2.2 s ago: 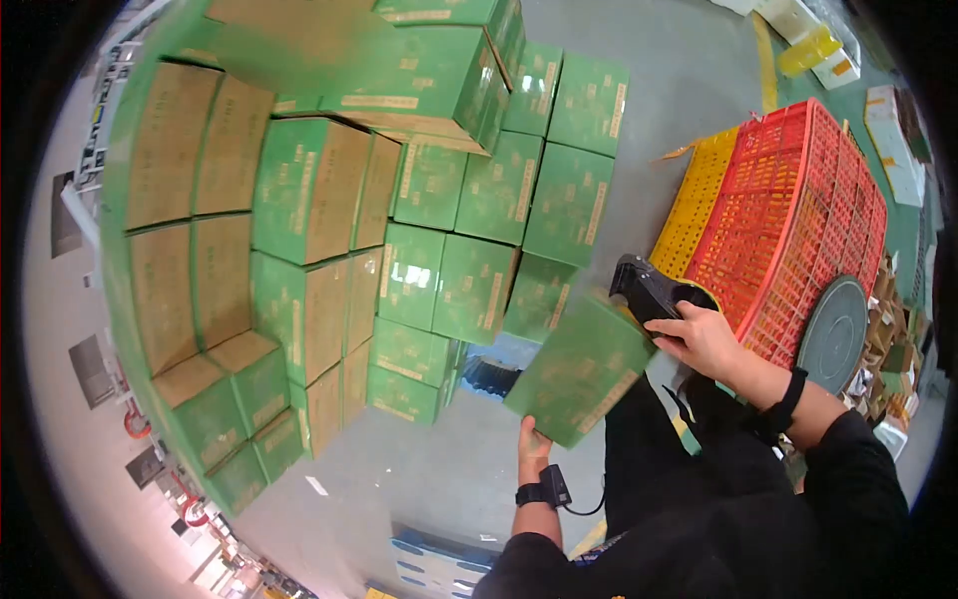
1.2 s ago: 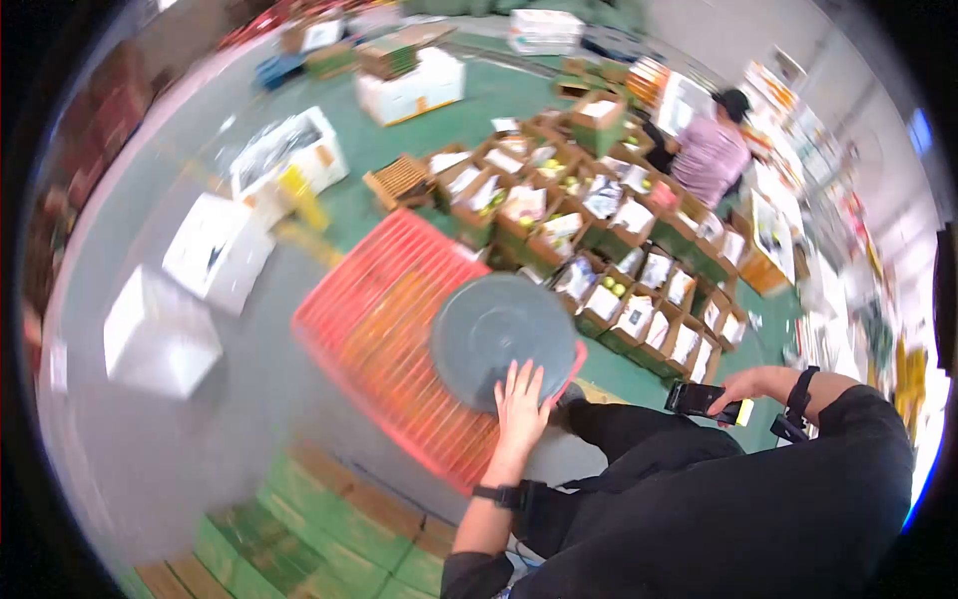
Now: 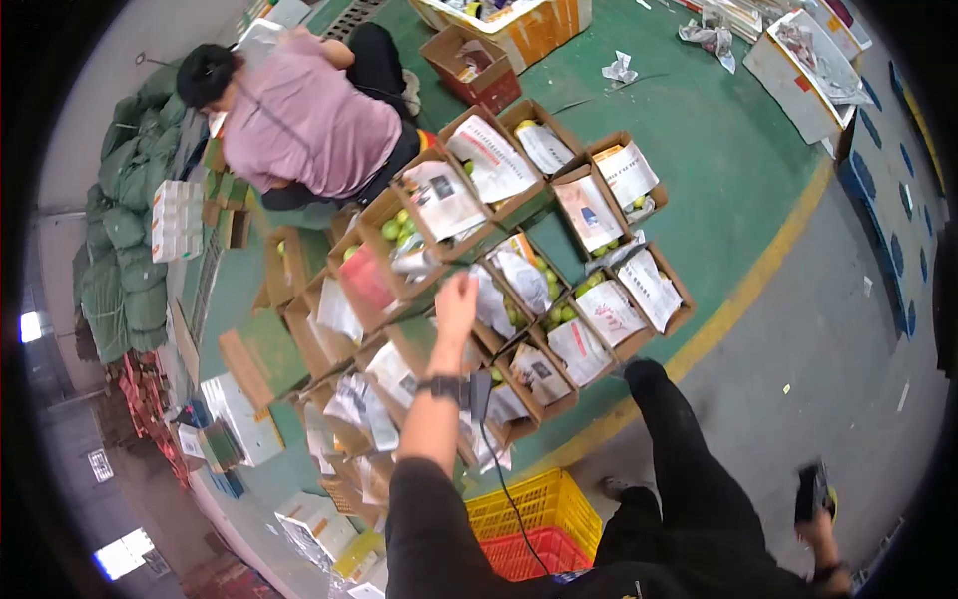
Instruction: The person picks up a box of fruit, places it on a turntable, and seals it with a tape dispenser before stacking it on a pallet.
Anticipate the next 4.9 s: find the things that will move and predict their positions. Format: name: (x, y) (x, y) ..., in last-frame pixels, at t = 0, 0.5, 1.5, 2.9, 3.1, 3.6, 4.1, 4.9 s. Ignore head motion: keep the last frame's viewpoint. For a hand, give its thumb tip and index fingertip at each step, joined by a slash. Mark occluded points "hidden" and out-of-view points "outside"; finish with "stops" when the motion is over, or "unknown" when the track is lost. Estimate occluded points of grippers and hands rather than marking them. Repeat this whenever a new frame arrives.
black tape dispenser with yellow tape: (813, 494) (815, 478) (817, 440) (789, 493) (792, 477) (781, 467) (792, 439) outside
pair of open fruit cartons with newspaper: (465, 180) (482, 195) (462, 446) (471, 438) stops
green fruit carton with rolled white paper: (398, 240) (398, 240) (398, 240) (501, 268) (587, 337) (590, 380) (589, 408) outside
green fruit carton with red paper: (364, 277) (364, 277) (364, 277) (419, 253) (515, 306) (541, 346) (533, 362) (533, 362)
left hand: (474, 276)/(466, 278) (490, 222)/(480, 232) (485, 468)/(483, 469) (462, 307)/(452, 306) (528, 354)/(520, 357) (547, 388)/(535, 370) (607, 434)/(610, 425) outside
right hand: (801, 524)/(806, 516) (802, 585)/(806, 578) (822, 476)/(829, 464) (780, 530)/(788, 520) (783, 513)/(792, 503) (775, 503)/(782, 498) (786, 470)/(790, 462) outside

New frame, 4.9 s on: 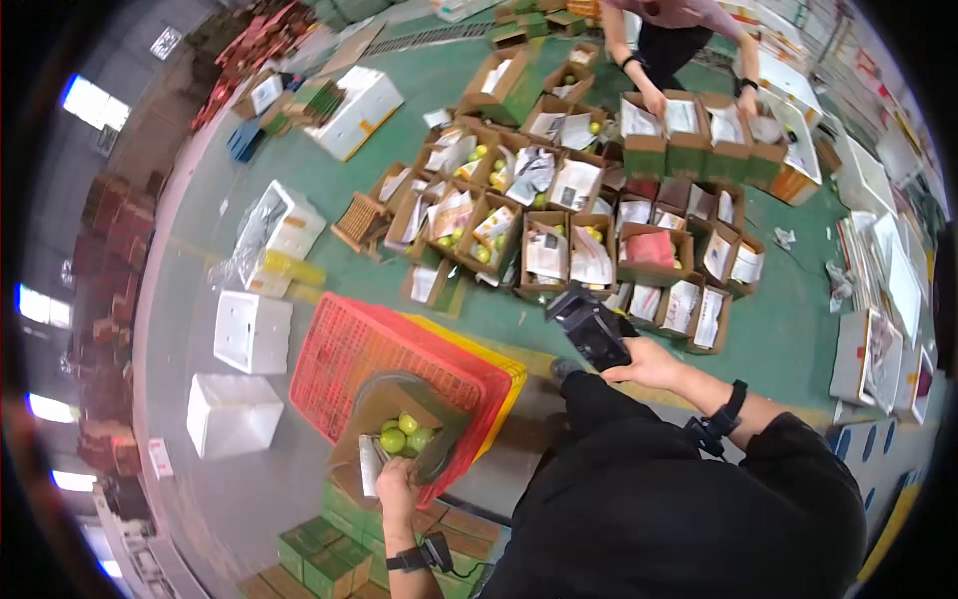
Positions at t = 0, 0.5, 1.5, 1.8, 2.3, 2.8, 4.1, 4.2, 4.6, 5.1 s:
black tape dispenser with yellow tape: (591, 329) (384, 392) (371, 416) (347, 413) (382, 458) (376, 418) (369, 460) (372, 459) (377, 468) (388, 467)
green fruit carton with rolled white paper: (397, 437) (388, 453) (380, 468) (392, 456) (406, 449) (399, 454) (397, 459) (391, 460) stops
left hand: (416, 465)/(417, 463) (363, 490)/(347, 499) (358, 502)/(333, 494) (355, 460)/(343, 461) (367, 468)/(356, 458) (405, 486)/(384, 471) (400, 488)/(383, 472) (389, 486)/(375, 473) (353, 477)/(359, 466) (317, 491)/(323, 487)
right hand: (606, 379)/(613, 355) (415, 431)/(404, 409) (384, 445)/(369, 431) (371, 445)/(362, 426) (399, 456)/(384, 449) (396, 442)/(379, 422) (391, 464)/(375, 445) (398, 462)/(376, 443) (399, 472)/(382, 455) (408, 479)/(392, 458)

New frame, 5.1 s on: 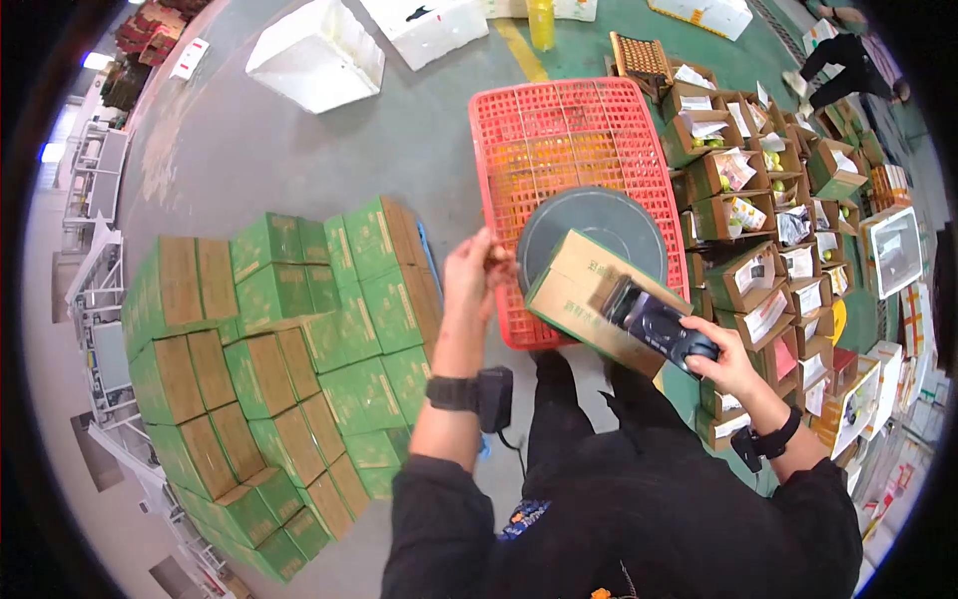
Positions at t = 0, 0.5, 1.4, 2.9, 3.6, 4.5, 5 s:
black tape dispenser with yellow tape: (659, 325) (632, 311) (637, 305) (701, 267) (656, 368) (705, 217) (726, 340)
green fruit carton with rolled white paper: (606, 302) (610, 294) (610, 294) (591, 262) (624, 263) (690, 253) (643, 259)
left hand: (486, 236)/(497, 239) (576, 263)/(606, 267) (508, 235)/(515, 251) (526, 346)/(513, 346) (578, 256)/(555, 269) (606, 281)/(631, 263) (586, 201)/(527, 201)
right hand: (686, 366)/(679, 325) (670, 350)/(661, 310) (673, 342)/(660, 306) (711, 240)/(696, 239) (658, 352)/(638, 348) (722, 203)/(707, 193) (740, 318)/(719, 309)

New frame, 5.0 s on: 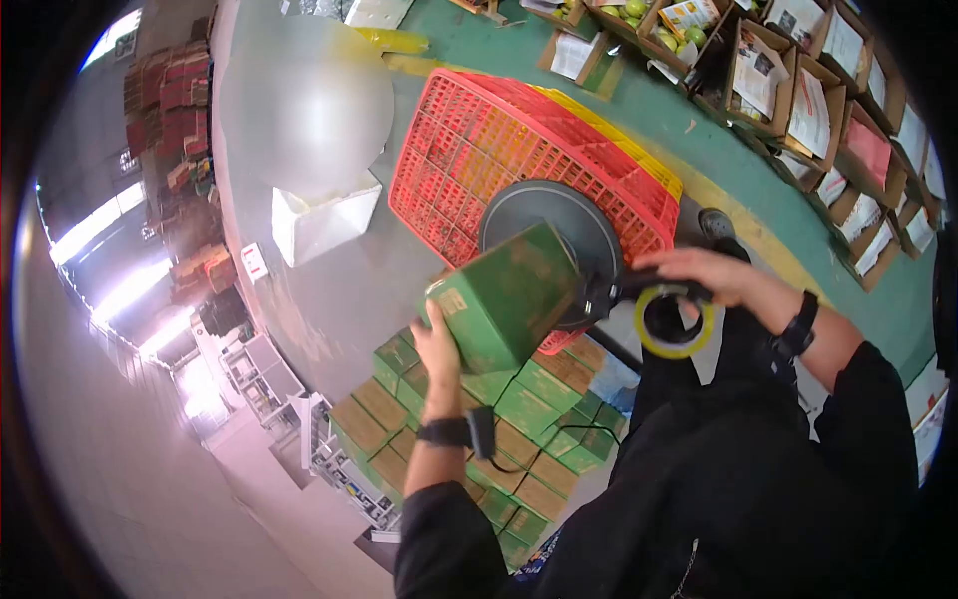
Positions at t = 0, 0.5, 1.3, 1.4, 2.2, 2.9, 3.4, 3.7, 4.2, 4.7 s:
black tape dispenser with yellow tape: (654, 311) (601, 280) (437, 431) (445, 432) (759, 481) (827, 479) (824, 445) (859, 407) (768, 322) (487, 305)
green fruit carton with rolled white paper: (504, 299) (501, 333) (481, 428) (478, 423) hidden hidden hidden hidden hidden hidden
green fruit carton with red paper: (867, 150) (867, 150) (867, 150) (867, 150) (867, 150) (870, 154) (891, 231) (830, 334) (506, 327) (502, 337)
left hand: (431, 302)/(425, 310) (439, 391)/(437, 393) (500, 451)/(504, 435) (493, 449)/(497, 433) (481, 407)/(476, 410) (866, 177)/(865, 165) (886, 262)/(874, 250) (809, 376)/(785, 362) (533, 355)/(525, 347) (475, 332)/(441, 325)
right hand: (662, 271)/(637, 268) (613, 281)/(594, 273) (450, 438)/(444, 436) (456, 438)/(450, 437) (742, 477)/(783, 476) (819, 496)/(816, 487) (815, 454)/(811, 451) (848, 419)/(850, 409) (748, 364)/(765, 337) (539, 329)/(510, 304)

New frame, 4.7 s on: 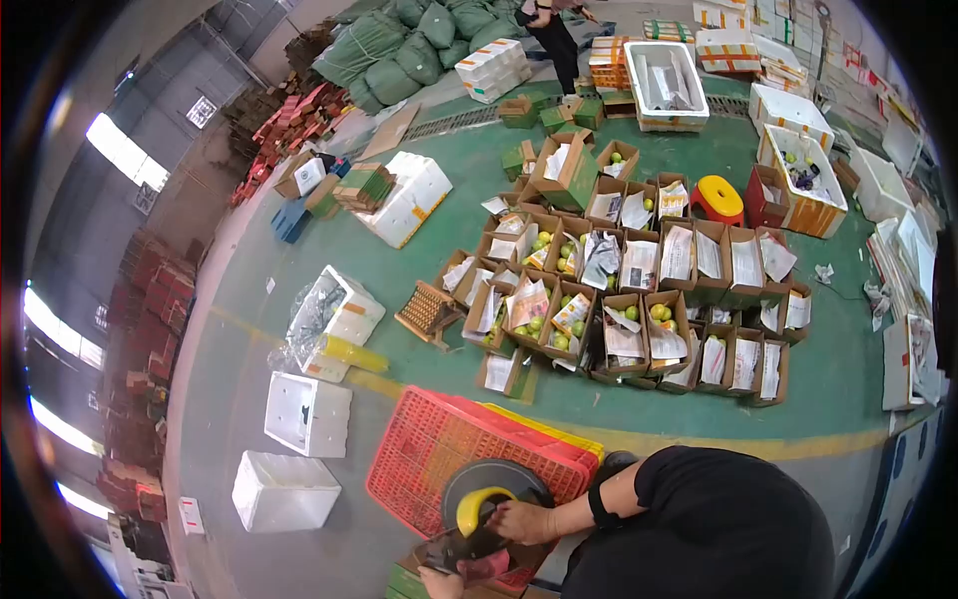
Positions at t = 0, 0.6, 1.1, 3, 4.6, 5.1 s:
black tape dispenser with yellow tape: (469, 527) (467, 519) (455, 537) (417, 560) (549, 489) (542, 448)
green fruit carton with red paper: (482, 562) (482, 555) (495, 552) (459, 563) (478, 531) (486, 520)
left hand: (459, 562)/(429, 561) (518, 549)/(463, 546) (507, 558)/(488, 541) (496, 563)/(471, 549) (443, 540)/(441, 540) (483, 571)/(494, 572)
right hand: (510, 539)/(486, 523) (497, 539)/(491, 521) (479, 551)/(463, 537) (404, 569)/(405, 557) (574, 487)/(554, 481) (528, 432)/(523, 441)

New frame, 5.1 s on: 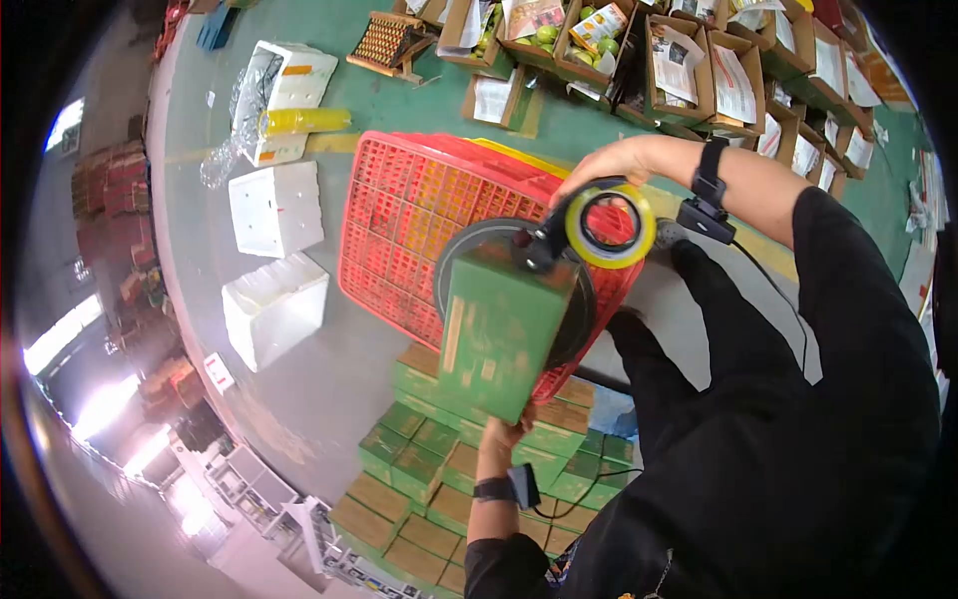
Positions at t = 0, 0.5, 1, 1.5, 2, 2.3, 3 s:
black tape dispenser with yellow tape: (591, 228) (621, 220) (647, 307) (456, 264) (601, 261) (663, 329) (471, 325)
green fruit carton with red paper: (501, 329) (509, 308) (493, 336) (482, 359) (505, 339) (486, 338) (477, 403)
left hand: (502, 401)/(515, 398) (485, 321)/(447, 266) (465, 383)/(479, 364) (504, 399)/(512, 386) (498, 412)/(541, 365) (411, 368)/(415, 379) (449, 451)/(468, 424)
right hand: (568, 200)/(557, 212) (620, 180)/(596, 193) (646, 312)/(620, 298) (475, 296)/(451, 260) (594, 217)/(570, 229) (657, 287)/(630, 295) (495, 351)/(488, 324)

